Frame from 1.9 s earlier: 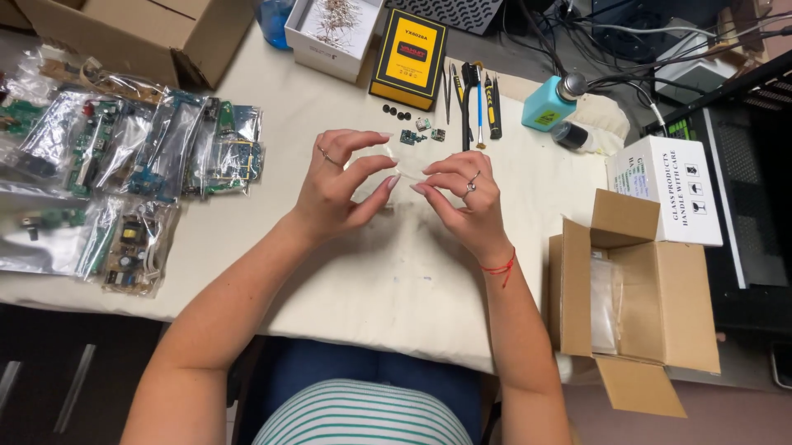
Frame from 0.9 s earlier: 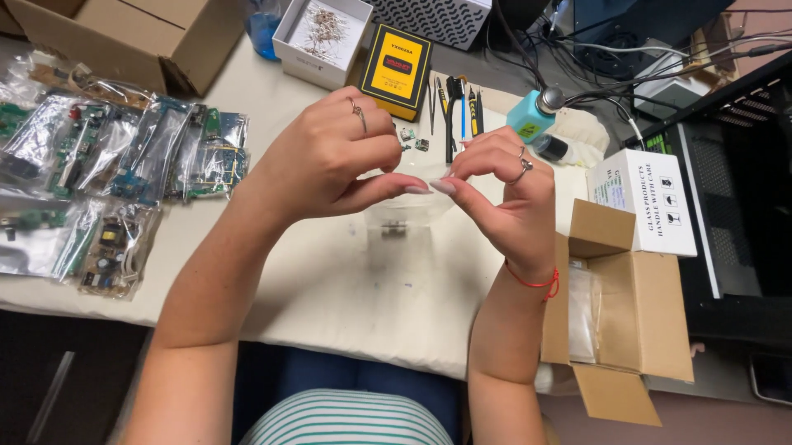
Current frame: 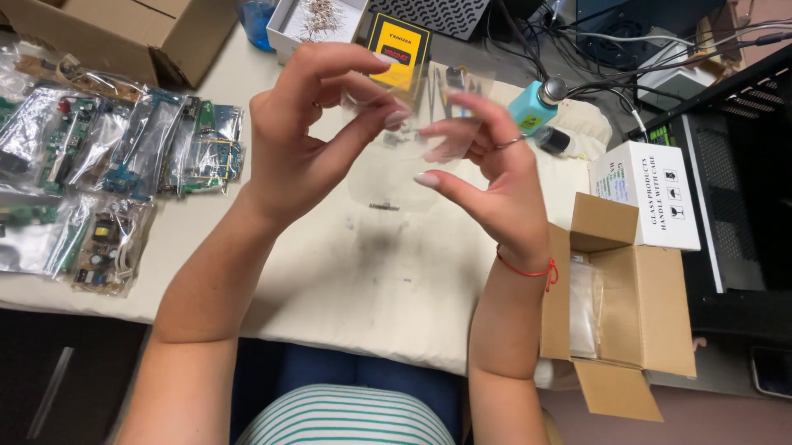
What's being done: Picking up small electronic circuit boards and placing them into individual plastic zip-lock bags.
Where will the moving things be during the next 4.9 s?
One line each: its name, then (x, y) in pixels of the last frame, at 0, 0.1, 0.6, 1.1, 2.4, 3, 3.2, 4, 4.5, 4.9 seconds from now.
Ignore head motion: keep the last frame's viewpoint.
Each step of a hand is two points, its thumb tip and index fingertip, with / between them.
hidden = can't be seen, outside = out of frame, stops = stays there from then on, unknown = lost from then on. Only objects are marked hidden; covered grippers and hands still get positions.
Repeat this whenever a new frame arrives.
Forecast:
clear zip bag with small green circuit board: (415, 142) (409, 136) (540, 168) (524, 151) (421, 164) (422, 165) (424, 163) (428, 155) (424, 160) (429, 162)
left hand: (397, 105)/(377, 70) (392, 94)/(359, 54) (438, 197)/(434, 104) (437, 184)/(445, 182) (406, 134)/(414, 130) (401, 108)/(418, 99) (400, 131)/(413, 139) (415, 152)/(425, 126) (418, 155)/(423, 136) (416, 155)/(417, 141)
right hand: (418, 177)/(450, 97) (414, 162)/(419, 155) (541, 105)/(542, 101) (567, 105)/(559, 119) (458, 131)/(458, 126) (456, 141)/(475, 127) (450, 147)/(475, 124) (433, 153)/(448, 128) (440, 162)/(445, 146) (450, 166)/(453, 147)

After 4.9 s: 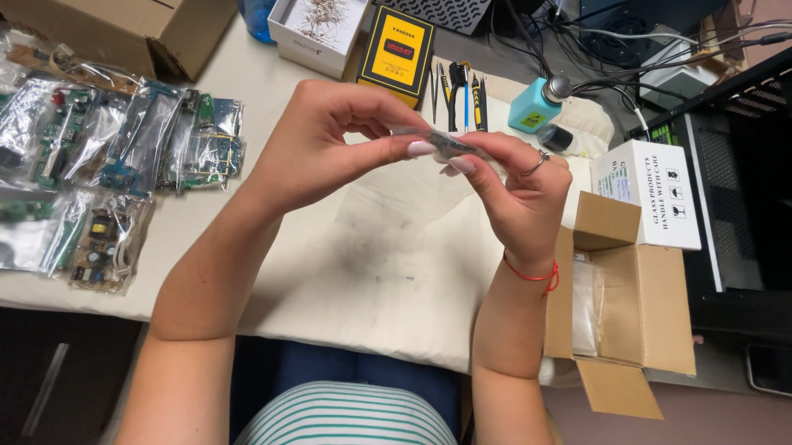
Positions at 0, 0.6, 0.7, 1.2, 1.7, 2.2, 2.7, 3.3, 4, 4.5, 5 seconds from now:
clear zip bag with small green circuit board: (439, 155) (428, 159) (431, 160) (439, 151) (439, 134) (442, 137) (444, 139) (447, 139) (442, 143) stops
left hand: (427, 147)/(428, 133) (407, 98)/(400, 109) (393, 74)/(387, 91) (431, 157)/(437, 145) (422, 139)/(426, 124) (429, 148)/(430, 127) (427, 139)/(433, 121) (431, 146)/(444, 113) (430, 157)/(441, 126) (431, 158)/(438, 119) (425, 157)/(431, 126)
right hand: (460, 159)/(462, 140) (466, 144)/(464, 136) (471, 142)/(467, 132) (456, 153)/(455, 136) (504, 124)/(500, 109) (444, 153)/(465, 125) (455, 146)/(467, 129) (454, 154)/(466, 135) (443, 161)/(455, 135) stops

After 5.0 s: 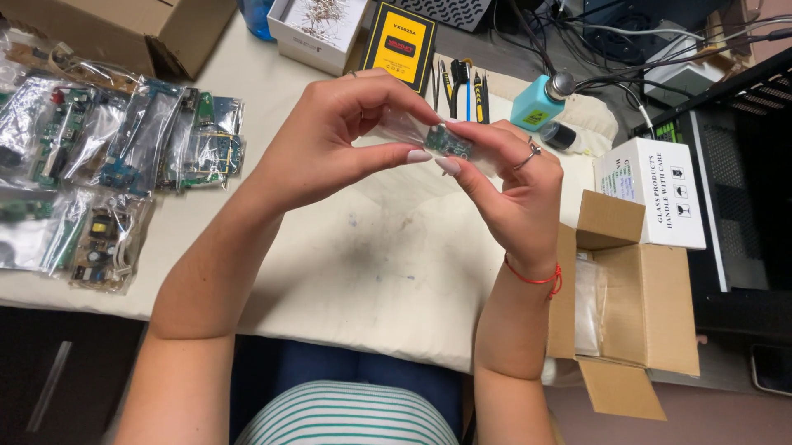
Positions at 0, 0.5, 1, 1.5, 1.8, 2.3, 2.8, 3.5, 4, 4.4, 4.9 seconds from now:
clear zip bag with small green circuit board: (445, 143) (441, 145) (436, 139) (438, 142) (438, 142) (436, 143) (439, 139) (437, 132) (438, 135) (417, 124) (414, 130)
left hand: (426, 154)/(432, 121) (426, 152)/(435, 119) (432, 151)/(433, 124) (430, 151)/(435, 113) (428, 145)/(446, 113) (409, 139)/(421, 109) (411, 137)/(418, 106) (416, 141)/(420, 95) (420, 135)/(415, 121) (414, 123)/(402, 98) (413, 135)/(405, 102)
right hand: (444, 159)/(455, 127) (444, 164)/(449, 128) (466, 152)/(449, 126) (437, 163)/(451, 130) (438, 160)/(455, 128) (450, 167)/(465, 129) (494, 136)/(493, 118) (451, 142)/(462, 128) (446, 147)/(458, 132) (433, 139)/(433, 119) (425, 149)/(429, 114)

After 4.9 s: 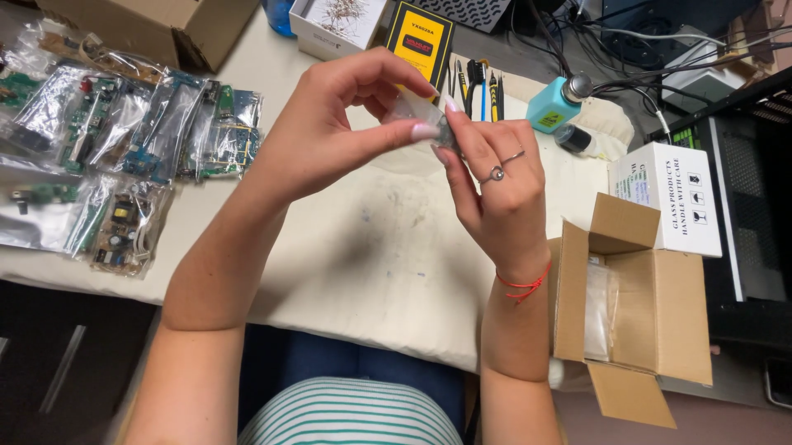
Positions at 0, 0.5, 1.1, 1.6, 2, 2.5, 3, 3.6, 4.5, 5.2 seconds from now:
clear zip bag with small green circuit board: (436, 126) (439, 128) (450, 140) (451, 150) (449, 141) (444, 149) (437, 140) (440, 139) (443, 137) (434, 134)
left hand: (435, 131)/(428, 98) (432, 128)/(433, 106) (431, 153)/(430, 78) (435, 155)/(441, 133) (434, 153)/(435, 118) (437, 159)/(425, 141) (440, 145)/(427, 105) (434, 156)/(434, 116) (444, 136)/(407, 125) (430, 151)/(427, 109)
right hand: (445, 146)/(450, 111) (450, 150)/(447, 114) (458, 157)/(465, 126) (440, 173)/(464, 138) (450, 160)/(466, 132) (459, 163)/(458, 149) (443, 157)/(467, 138) (452, 162)/(467, 136) (453, 152)/(474, 136) (449, 167)/(465, 129)

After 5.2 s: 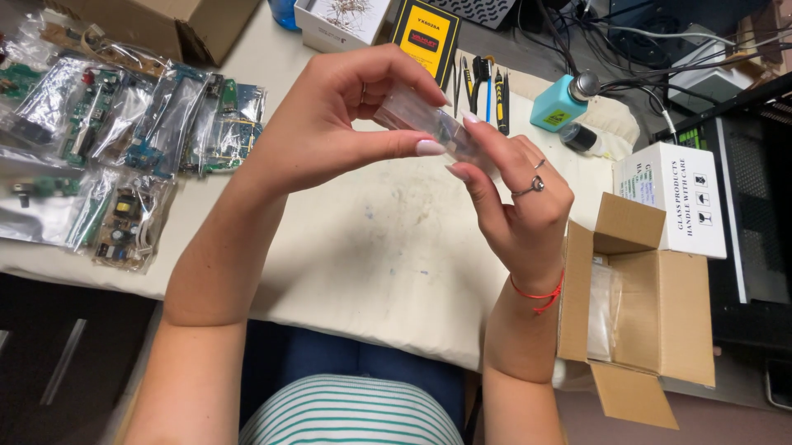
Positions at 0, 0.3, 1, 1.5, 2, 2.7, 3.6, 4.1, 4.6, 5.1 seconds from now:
clear zip bag with small green circuit board: (443, 130) (448, 133) (444, 123) (441, 124) (451, 142) (300, 209) outside (37, 128) hidden hidden
silver antistatic bag with yellow label: (40, 204) (40, 204) (40, 204) (40, 204) (40, 204) (40, 204) (40, 204) (40, 204) (40, 204) outside
left hand: (439, 147)/(436, 105) (438, 146)/(434, 108) (439, 137)/(441, 98) (438, 139)/(442, 101) (439, 144)/(429, 120) (251, 221)/(245, 203) (248, 351)/(253, 345) (240, 362)/(249, 353) (253, 348)/(260, 340) (38, 139)/(3, 119)
right hand: (457, 164)/(474, 125) (464, 162)/(477, 133) (472, 139)/(479, 120) (466, 153)/(471, 117) (481, 165)/(476, 135) (348, 210)/(344, 194) (31, 147)/(11, 140) (175, 161)/(106, 146) (417, 197)/(397, 189) (396, 216)/(374, 212)

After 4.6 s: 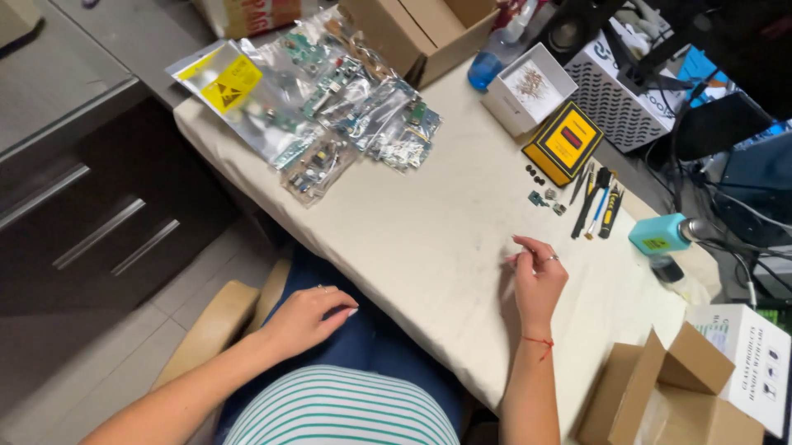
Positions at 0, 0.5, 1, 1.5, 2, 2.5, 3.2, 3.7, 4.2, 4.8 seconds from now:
silver antistatic bag with yellow label: (251, 105) (247, 99) (243, 93) (243, 96) (247, 96) (415, 241) (650, 444) (660, 434) stops
empty clear zip bag: hidden hidden hidden hidden hidden hidden hidden (671, 426) (700, 420) (765, 401)
left hand: (349, 311)/(356, 307) (289, 89)/(279, 68) (280, 89)/(280, 72) (310, 104)/(294, 84) (306, 97)/(296, 94) unknown
right hand: (528, 255)/(516, 241) (513, 261)/(497, 249) (508, 265)/(492, 253) (507, 265)/(492, 253) (504, 266)/(489, 252) (506, 257)/(499, 243) (530, 249)/(513, 224) (541, 253)/(520, 229) (540, 250)/(520, 228) (529, 249)/(523, 239)

